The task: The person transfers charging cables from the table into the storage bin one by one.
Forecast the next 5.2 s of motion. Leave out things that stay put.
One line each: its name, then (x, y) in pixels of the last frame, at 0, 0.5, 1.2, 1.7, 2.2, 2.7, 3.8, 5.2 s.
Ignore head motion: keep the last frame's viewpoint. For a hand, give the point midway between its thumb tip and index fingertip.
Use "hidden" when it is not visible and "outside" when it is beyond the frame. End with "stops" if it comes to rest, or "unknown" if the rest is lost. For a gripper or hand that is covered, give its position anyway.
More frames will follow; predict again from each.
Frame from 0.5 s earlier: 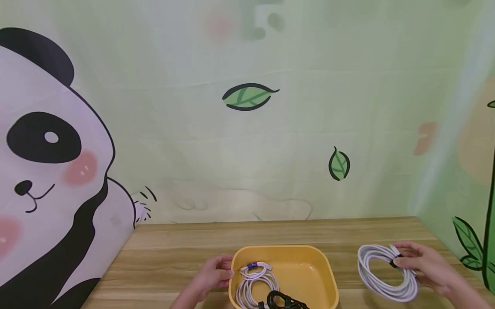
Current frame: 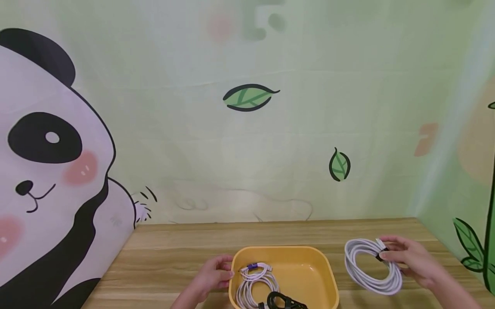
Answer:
large coiled white cable with black strap: hidden (359, 261) (335, 260) (318, 264) (304, 269) (297, 272) (291, 274) (290, 277)

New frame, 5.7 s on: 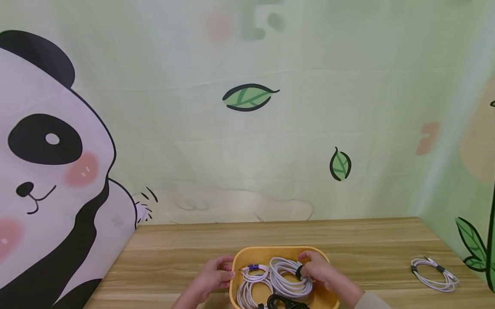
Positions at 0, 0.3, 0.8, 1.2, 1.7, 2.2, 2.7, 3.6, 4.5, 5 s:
right hand: (293, 258) (293, 256) (295, 251) (298, 248) (300, 249) (316, 245) (331, 242) (360, 238) (388, 238) unknown

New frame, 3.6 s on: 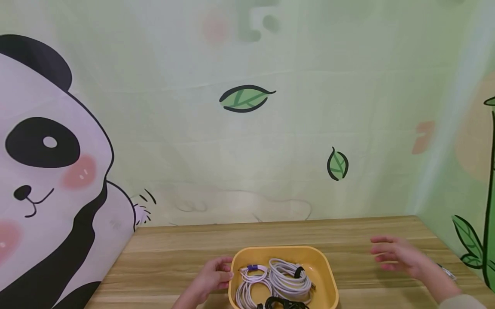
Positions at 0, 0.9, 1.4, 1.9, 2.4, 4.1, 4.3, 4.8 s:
right hand: (358, 237) (386, 237) unknown

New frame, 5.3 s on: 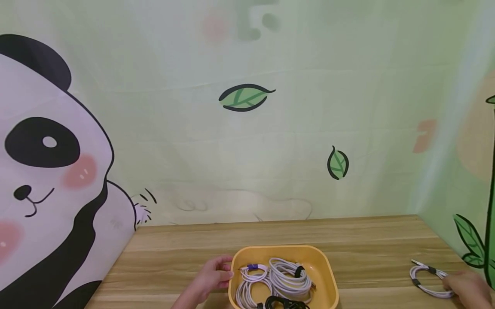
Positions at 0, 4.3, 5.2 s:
small coiled white cable with two gray straps: (432, 281) hidden (335, 264)

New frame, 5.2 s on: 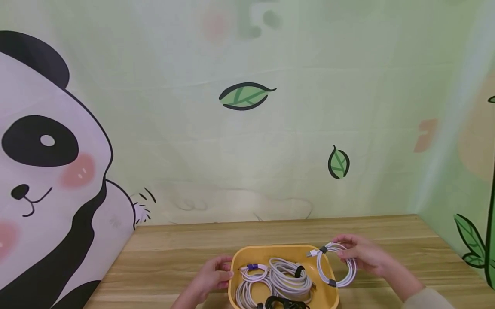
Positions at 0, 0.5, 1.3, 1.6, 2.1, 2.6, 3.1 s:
small coiled white cable with two gray straps: (336, 264) (323, 270) (317, 278) (317, 279) (315, 281) (314, 283) (312, 288)
right hand: (323, 241) (310, 245) (303, 252) (301, 254) (298, 258) (297, 261) (297, 262)

